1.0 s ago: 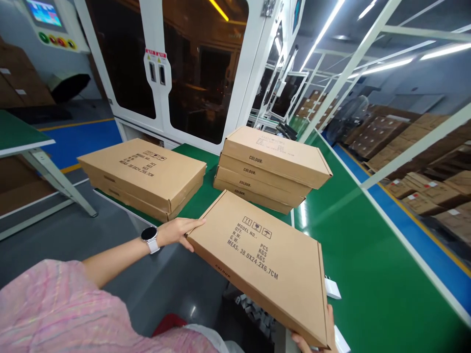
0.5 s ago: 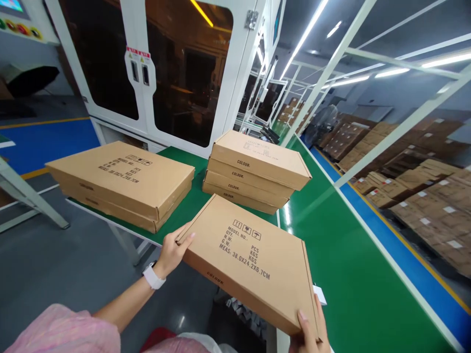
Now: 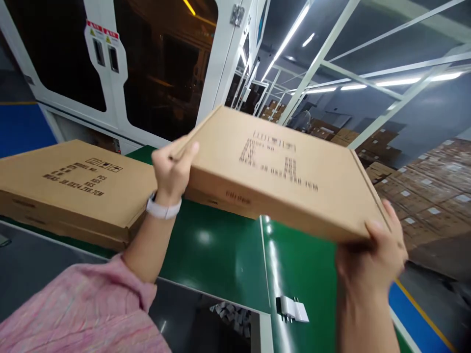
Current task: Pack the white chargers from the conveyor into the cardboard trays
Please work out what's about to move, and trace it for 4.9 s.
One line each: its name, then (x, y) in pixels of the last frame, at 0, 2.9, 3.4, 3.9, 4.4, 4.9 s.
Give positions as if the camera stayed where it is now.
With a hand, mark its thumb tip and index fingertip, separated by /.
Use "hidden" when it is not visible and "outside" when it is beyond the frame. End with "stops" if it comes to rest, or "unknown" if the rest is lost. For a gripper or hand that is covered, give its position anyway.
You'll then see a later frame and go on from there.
foam-lined cardboard tray with lid: (74, 186) hidden outside hidden hidden hidden

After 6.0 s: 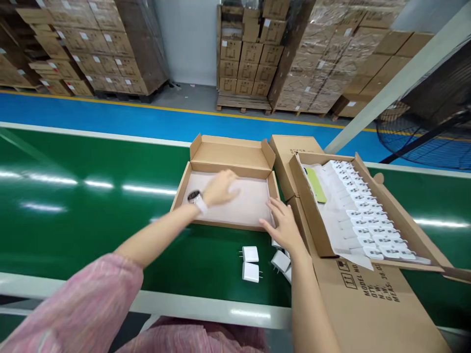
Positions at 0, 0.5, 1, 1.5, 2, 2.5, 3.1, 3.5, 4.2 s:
foam-lined cardboard tray with lid: (230, 191) (241, 192) (241, 192) (241, 192) (241, 192) (241, 192) (241, 192) (241, 192) (243, 188)
white charger: (251, 273) (259, 271) (249, 271) (241, 255) (237, 257) (242, 254) hidden hidden (237, 222)
white charger: (250, 254) (258, 251) (255, 246) (268, 248) (267, 251) (265, 254) (237, 254) (240, 236) (245, 203)
white charger: (280, 261) (278, 261) (264, 256) (247, 252) (247, 252) (247, 252) hidden hidden (241, 213)
white charger: (290, 256) (290, 256) (290, 256) (290, 256) (290, 256) (289, 256) (244, 257) (250, 254) (248, 192)
left hand: (235, 197)/(237, 187) (259, 280)/(263, 263) (247, 276)/(247, 272) (246, 279)/(250, 246) (243, 272)/(244, 251) (247, 272)/(248, 243) (238, 269)/(240, 250) (251, 267)/(249, 247) (239, 188)/(248, 206)
right hand: (262, 224)/(264, 211) (284, 273)/(273, 259) (265, 264)/(269, 253) (271, 261)/(259, 247) (270, 264)/(263, 249) (289, 260)/(285, 247) (244, 266)/(245, 248) (257, 269)/(257, 242) (246, 226)/(249, 230)

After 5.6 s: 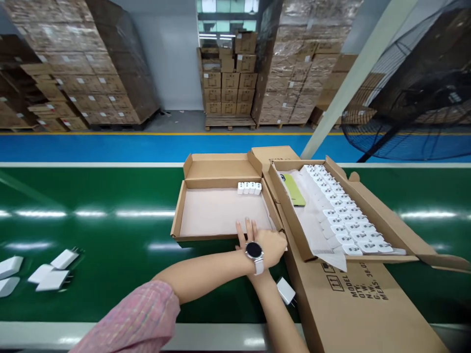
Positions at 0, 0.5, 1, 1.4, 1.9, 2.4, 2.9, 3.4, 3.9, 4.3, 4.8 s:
white charger: hidden (216, 251) (225, 258) (264, 207) (254, 199) stops
white charger: (286, 290) (267, 278) (236, 266) (270, 208) (262, 199) stops
white charger: (53, 280) (53, 280) (53, 280) (53, 280) (53, 280) (53, 280) (53, 280) (148, 300) (153, 305) (156, 296) (148, 302)
white charger: (40, 274) (40, 274) (40, 274) (40, 274) (40, 274) (40, 274) (141, 295) (161, 291) (204, 285) (214, 282) (201, 287)
white charger: (64, 259) (64, 259) (64, 259) (64, 259) (64, 259) (64, 259) (64, 259) (64, 259) (192, 267) (203, 283) (195, 288)
white charger: (7, 286) (7, 286) (7, 286) (7, 286) (7, 286) (7, 286) (7, 286) (7, 286) (7, 286) (7, 286) (134, 303)
left hand: (281, 245)/(284, 236) (221, 257)/(220, 251) (226, 266)/(226, 248) (217, 253)/(222, 251) (221, 254)/(221, 255) (166, 282)/(173, 257) (178, 300)/(179, 261) (176, 290)/(181, 289) (200, 276)/(207, 257) (176, 302)/(190, 268) (181, 307)/(185, 278)

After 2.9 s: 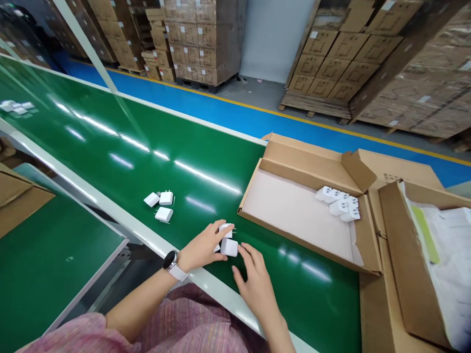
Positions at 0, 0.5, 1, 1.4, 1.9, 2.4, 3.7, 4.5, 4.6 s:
white charger: (230, 247) (245, 265) (268, 274) (272, 272) (251, 266) (265, 275) (270, 262) (276, 263) (279, 263)
white charger: (217, 247) (227, 251) (257, 266) (260, 266) (246, 262) (257, 272) (320, 188) stops
white charger: (226, 229) (226, 229) (251, 243) (249, 260) (241, 259) hidden (313, 192) (310, 187) (310, 187)
white charger: (164, 214) (164, 214) (164, 214) (164, 214) (228, 255) hidden (305, 197) (302, 185) (302, 185)
white charger: (166, 198) (166, 198) (166, 198) (166, 198) (166, 198) (166, 198) (166, 198) (166, 198) (259, 256)
white charger: (152, 199) (152, 199) (152, 199) (152, 199) (152, 199) (152, 199) (152, 199) (152, 199) (160, 204)
left hand: (222, 258)/(234, 229) (227, 252)/(229, 252) (247, 252)/(258, 239) (221, 259)/(241, 240) (224, 265)/(233, 245) (258, 297)/(260, 265) (327, 183)/(315, 192) (298, 242)/(289, 227) (272, 272)/(274, 245)
right hand: (240, 267)/(236, 250) (246, 274)/(241, 258) (256, 272)/(258, 260) (254, 274)/(261, 253) (243, 270)/(243, 253) (262, 282)/(260, 259) (268, 273)/(271, 257) (274, 271)/(272, 257) (276, 271)/(275, 257)

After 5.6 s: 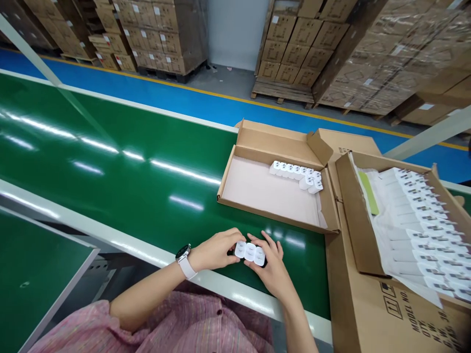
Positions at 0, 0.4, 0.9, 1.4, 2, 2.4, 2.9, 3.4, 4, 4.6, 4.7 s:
foam-lined cardboard tray with lid: (276, 183) (276, 183) (276, 183) (276, 183) (276, 183) (276, 183) (276, 183) (271, 181) (258, 177) (275, 170) (275, 170)
white charger: (260, 256) (267, 260) (302, 229) hidden hidden hidden hidden hidden hidden hidden hidden
white charger: (250, 252) (261, 253) (282, 233) hidden hidden hidden hidden hidden hidden hidden hidden
white charger: (241, 249) (251, 254) (291, 256) hidden hidden hidden hidden hidden hidden hidden hidden
left hand: (238, 263)/(248, 248) (241, 267)/(252, 235) (243, 232)/(244, 229) (244, 235)/(246, 232) (244, 233)/(245, 231) (243, 233)/(245, 231) (243, 235)/(245, 233) (232, 216)/(238, 210) (208, 196)/(208, 199) (223, 189)/(226, 178) (218, 190)/(219, 176)
right hand: (249, 262)/(250, 247) (251, 269)/(254, 241) (321, 234)/(288, 228) (284, 179)/(293, 176) (302, 191)/(306, 179) (311, 196)/(320, 191) (313, 196)/(312, 188) (306, 204)/(311, 199) (270, 215)/(273, 223) (294, 206)/(294, 203) (296, 210)/(297, 205)

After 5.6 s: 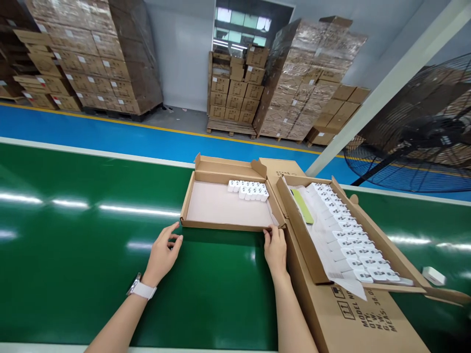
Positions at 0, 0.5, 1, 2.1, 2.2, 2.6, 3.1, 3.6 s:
left hand: (181, 235)/(181, 224) (181, 236)/(181, 224) (183, 239)/(187, 237) (189, 243)/(195, 243) stops
right hand: (266, 231)/(265, 229) (269, 233)/(270, 226) (234, 250)/(235, 258) (244, 249)/(245, 253) (245, 250)/(246, 253) (248, 250)/(248, 251) stops

